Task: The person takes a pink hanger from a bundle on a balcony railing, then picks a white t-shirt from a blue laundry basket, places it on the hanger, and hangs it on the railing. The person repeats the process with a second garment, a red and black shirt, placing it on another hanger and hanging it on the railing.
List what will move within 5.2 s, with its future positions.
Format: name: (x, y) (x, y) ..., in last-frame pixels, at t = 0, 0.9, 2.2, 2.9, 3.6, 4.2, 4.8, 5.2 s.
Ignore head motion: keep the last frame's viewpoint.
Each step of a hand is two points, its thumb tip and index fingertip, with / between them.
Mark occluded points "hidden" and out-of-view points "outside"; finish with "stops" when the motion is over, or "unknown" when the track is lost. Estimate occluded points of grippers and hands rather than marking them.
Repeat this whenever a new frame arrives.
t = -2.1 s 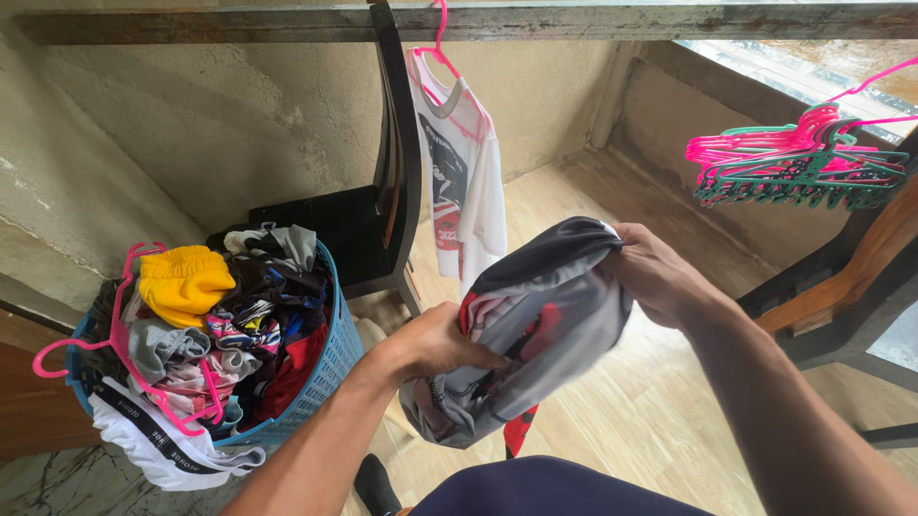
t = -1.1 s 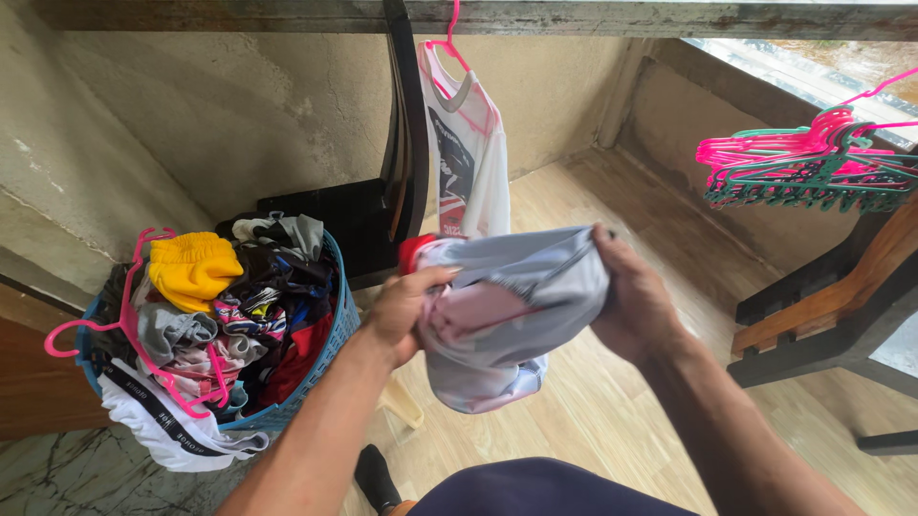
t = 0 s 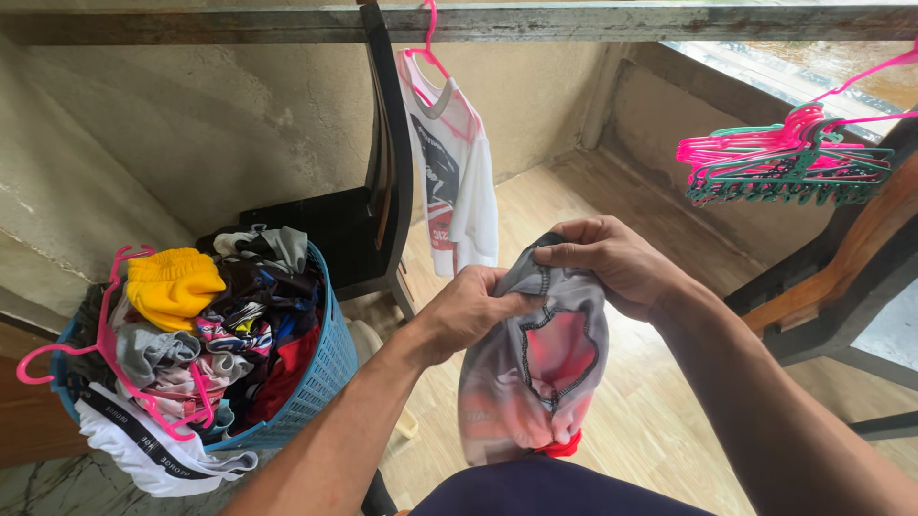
red, black and grey long-sleeve shirt: (535, 351) (476, 344) (479, 347) (503, 337) (494, 345) (497, 340) (502, 331) (514, 339)
left hand: (541, 302)/(545, 304) (438, 262)/(467, 261) (477, 295)/(492, 288) (494, 317)/(499, 307) (510, 317)/(509, 296) (500, 297)/(511, 286) (485, 279)/(510, 270) (509, 305)/(504, 291)
right hand: (546, 253)/(539, 254) (490, 326)/(484, 318) (524, 299)/(532, 293) (550, 277)/(520, 276) (541, 281)/(518, 279) (526, 295)/(512, 297) (529, 304)/(521, 289) (546, 277)/(519, 280)

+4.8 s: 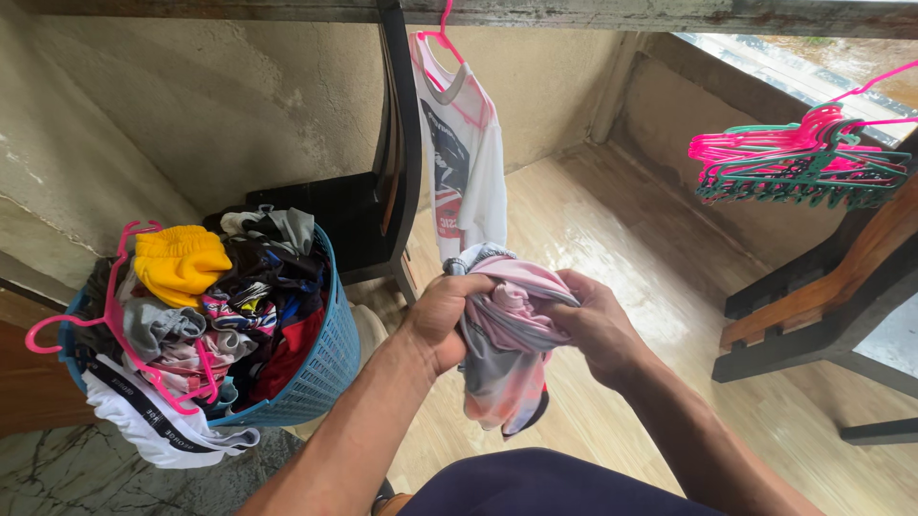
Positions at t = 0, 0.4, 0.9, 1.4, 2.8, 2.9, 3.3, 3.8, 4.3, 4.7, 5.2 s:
red, black and grey long-sleeve shirt: (508, 330) (520, 338) (509, 340) (521, 329) (472, 317) (470, 315) (457, 307) (484, 322) (533, 293) (512, 317) (513, 334)
left hand: (493, 278)/(519, 269) (516, 304)/(511, 290) (496, 283)/(523, 279) (511, 297)/(508, 285) (466, 270)/(467, 249) (451, 267)/(454, 257) (411, 240)/(433, 241) (467, 241)/(494, 237) (516, 315)/(511, 326) (488, 219)/(504, 227) (548, 280)/(530, 232)
right hand: (536, 304)/(528, 288) (554, 278)/(527, 279) (548, 300)/(534, 296) (558, 287)/(534, 285) (604, 269)/(592, 273) (613, 270)/(612, 265) (681, 283)/(680, 274) (517, 269)/(509, 276) (574, 181)/(558, 196) (551, 267)/(553, 247) (539, 247)/(522, 248)

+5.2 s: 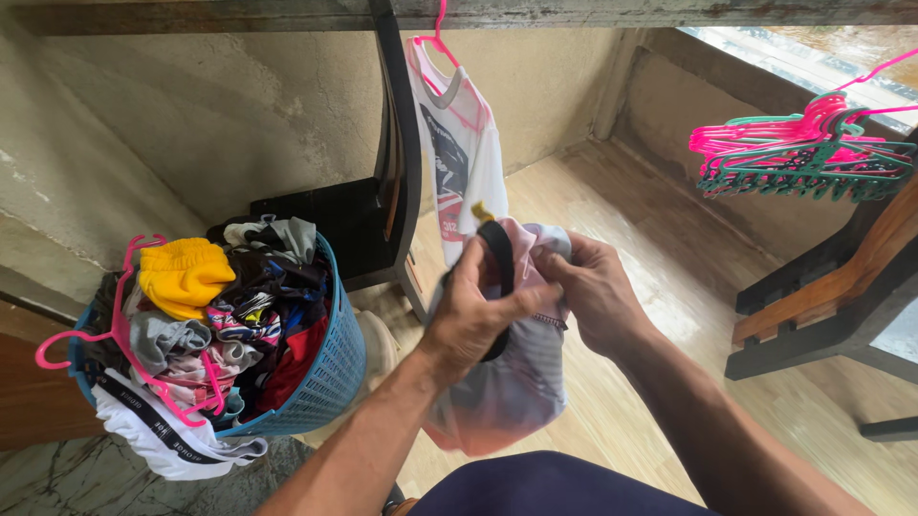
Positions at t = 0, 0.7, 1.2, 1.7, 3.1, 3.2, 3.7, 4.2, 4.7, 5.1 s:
red, black and grey long-sleeve shirt: (514, 341) (535, 322) (503, 347) (494, 346) (509, 347) (506, 345) (515, 342) (528, 356) (542, 372) (570, 376)
left hand: (548, 287)/(530, 237) (512, 290)/(525, 303) (505, 253)/(520, 258) (528, 303)/(530, 284) (535, 316)/(531, 283) (523, 317)/(511, 284) (499, 297)/(514, 284) (548, 311)/(556, 299) (528, 305)/(536, 295) (589, 346)/(581, 324)
right hand: (540, 251)/(522, 252) (562, 214)/(552, 227) (561, 248)/(557, 242) (520, 316)/(525, 281) (561, 286)/(556, 282) (564, 283)/(556, 286) (556, 270)/(534, 269) (560, 316)/(549, 314) (563, 341)/(554, 327) (621, 345)/(597, 321)

